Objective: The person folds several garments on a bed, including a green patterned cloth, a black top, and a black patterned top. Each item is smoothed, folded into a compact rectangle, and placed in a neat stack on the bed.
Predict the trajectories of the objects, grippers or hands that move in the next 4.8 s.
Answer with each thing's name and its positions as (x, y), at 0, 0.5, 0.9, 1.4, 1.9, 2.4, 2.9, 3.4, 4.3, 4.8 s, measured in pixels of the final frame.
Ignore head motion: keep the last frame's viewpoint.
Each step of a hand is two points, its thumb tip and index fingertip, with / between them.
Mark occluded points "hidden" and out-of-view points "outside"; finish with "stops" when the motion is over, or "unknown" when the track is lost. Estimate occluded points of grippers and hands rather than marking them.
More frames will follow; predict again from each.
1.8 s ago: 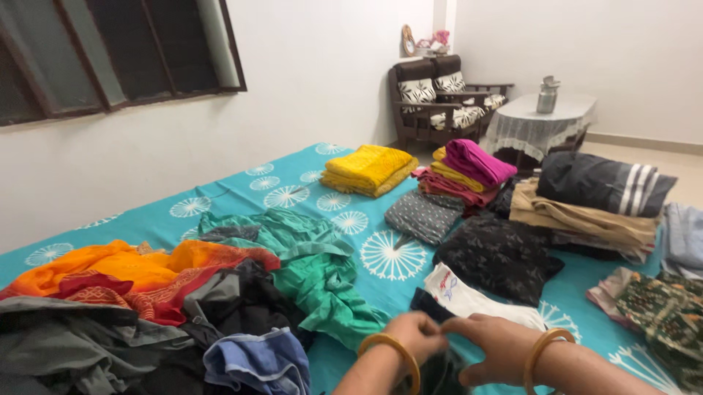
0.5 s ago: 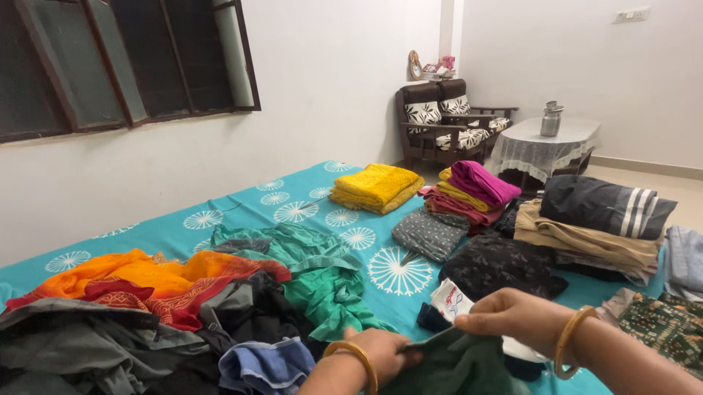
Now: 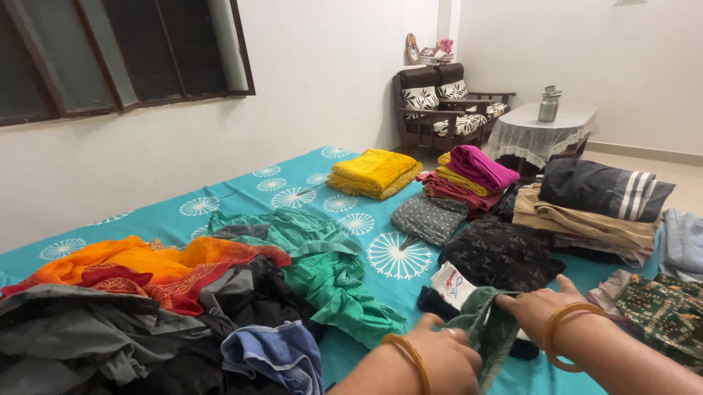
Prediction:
dark green cloth: (485, 332) (472, 332) (478, 339) (461, 326) (417, 335) (470, 321) (641, 321) (698, 301) outside hidden
left hand: outside (434, 323)/(422, 314) (441, 342)/(475, 318) (458, 335)/(445, 309) (420, 280)/(410, 273) (468, 268)/(468, 261) (598, 261)/(592, 272) (655, 278)/(656, 290) (473, 294)/(468, 302) (378, 357)/(365, 327)
right hand: (537, 321)/(496, 302) (499, 319)/(506, 312) (512, 309)/(510, 296) (475, 299)/(461, 277) (426, 315)/(421, 251) (458, 301)/(454, 271) (658, 301)/(655, 303) (633, 331)/(655, 310) (518, 298)/(524, 283) (418, 337)/(417, 320)

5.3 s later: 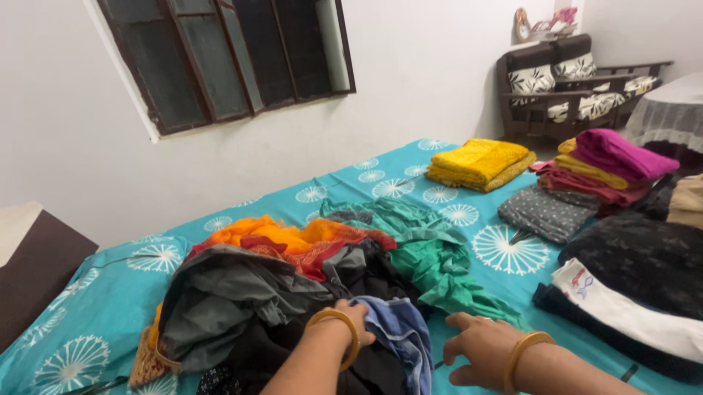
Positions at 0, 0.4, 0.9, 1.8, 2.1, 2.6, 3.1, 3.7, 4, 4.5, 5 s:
black trousers: (280, 353) (344, 350) (369, 321) (501, 279) (546, 271) (585, 243) (543, 283) (486, 303) (473, 306) (441, 315) (463, 316)
left hand: (371, 342)/(366, 309) (323, 354)/(329, 328) (399, 233)/(392, 230) (488, 321)/(466, 221) (410, 281)/(405, 273) (518, 140)/(529, 134) (530, 265)/(484, 251) (453, 236)/(443, 231) (436, 217)/(407, 210) (385, 202)/(350, 197) (393, 273)/(403, 226)
right hand: (455, 382)/(448, 366) (440, 366)/(431, 350) (463, 339)/(443, 296) (559, 160)/(563, 171) (650, 116)/(667, 135) (640, 114)/(639, 134) (535, 203)/(564, 215) (480, 253)/(492, 233) (486, 312)/(501, 252) (529, 324)/(521, 314) (519, 303)/(520, 301)

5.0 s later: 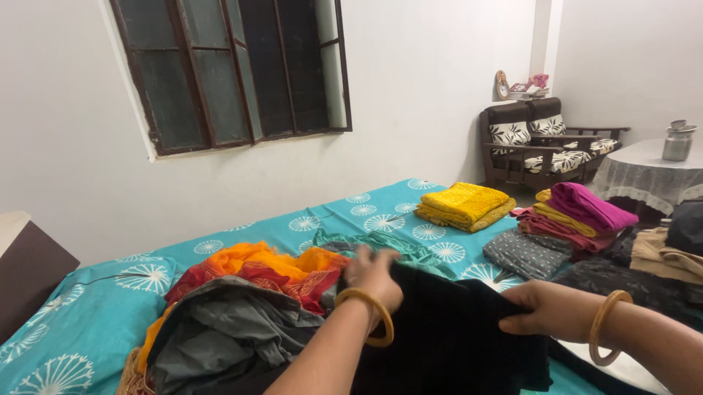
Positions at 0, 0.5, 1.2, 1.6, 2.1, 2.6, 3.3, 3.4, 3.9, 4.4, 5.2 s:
black trousers: (450, 335) (464, 351) (463, 357) (458, 352) (552, 379) (423, 386) (461, 375) (505, 394) (501, 394) (489, 372) (521, 324)
left hand: (386, 295)/(396, 252) (430, 339)/(435, 313) (456, 314)/(462, 288) (461, 303)/(460, 292) (493, 385)/(493, 366) unknown
right hand: (498, 326)/(499, 326) (494, 326)/(487, 329) (484, 324)/(471, 319) (535, 374)/(535, 364) (619, 328)/(628, 316) outside (520, 355)/(511, 346) (515, 345)/(508, 335) (496, 331)/(488, 311) (496, 317)/(491, 293) (558, 264)/(568, 245)

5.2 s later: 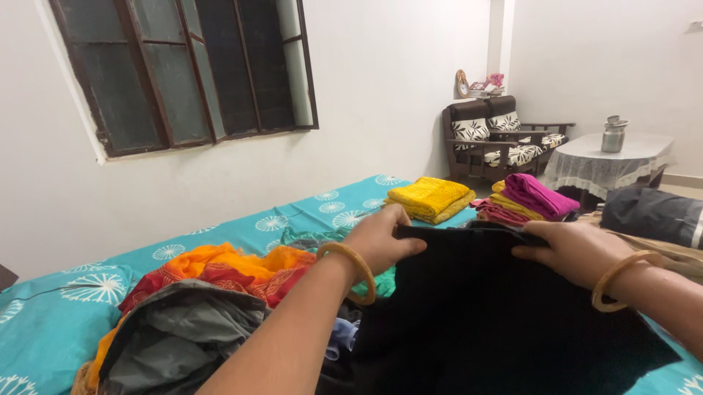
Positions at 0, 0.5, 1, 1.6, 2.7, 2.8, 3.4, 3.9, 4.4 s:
black trousers: (483, 313) (480, 315) (464, 299) (471, 303) (435, 265) (436, 263) (464, 268) (514, 247) (525, 227)
left hand: (425, 247)/(406, 229) (418, 240)/(408, 220) (605, 319)/(556, 269) (454, 243)/(442, 227) (344, 187)/(336, 175) (349, 191)/(340, 180) (459, 244)/(447, 192) (481, 255)/(467, 208) (374, 215)/(370, 213)
right hand: (516, 253)/(525, 235) (514, 275)/(518, 242) (557, 217)/(547, 210) (459, 227)/(467, 203) (518, 220)/(506, 211) (517, 221)/(505, 214) (475, 200)/(465, 196) (540, 198)/(539, 181) (616, 160)/(625, 144)

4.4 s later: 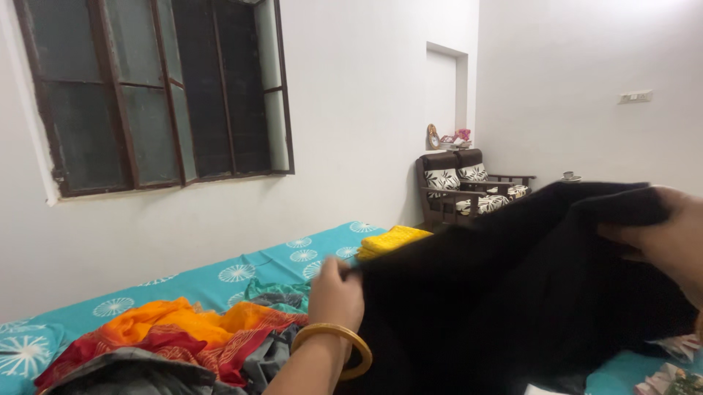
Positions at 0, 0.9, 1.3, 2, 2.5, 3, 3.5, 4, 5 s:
black trousers: (516, 296) (560, 311) (573, 326) outside outside outside hidden hidden hidden
left hand: (356, 277)/(352, 275) (437, 394)/(432, 364) (448, 380)/(446, 361) outside outside outside unknown
right hand: (601, 228)/(607, 211) (592, 243)/(599, 228) (640, 265)/(646, 246) outside unknown

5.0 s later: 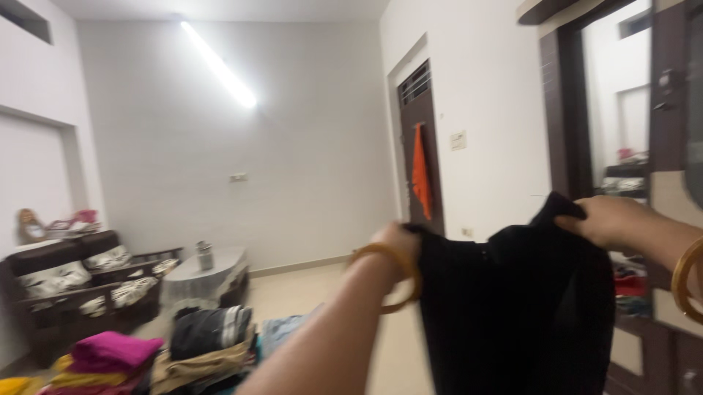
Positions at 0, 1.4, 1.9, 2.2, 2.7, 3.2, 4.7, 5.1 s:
black trousers: (516, 313) (510, 260) (510, 275) (514, 275) (516, 270) (513, 275) (471, 283) (485, 299)
left hand: (409, 254)/(403, 244) (379, 195)/(369, 190) (384, 211)/(379, 212) (380, 221)/(371, 215) (374, 211)/(361, 215) (354, 206)/(345, 215) (474, 160)/(441, 151) (477, 209)/(442, 171)
right hand: (555, 218)/(581, 229) (645, 153)/(657, 152) (632, 187)/(645, 187) (640, 200)/(651, 198) (651, 187)/(675, 182) (641, 176)/(663, 175) (472, 147)/(472, 168) (468, 173)/(478, 188)

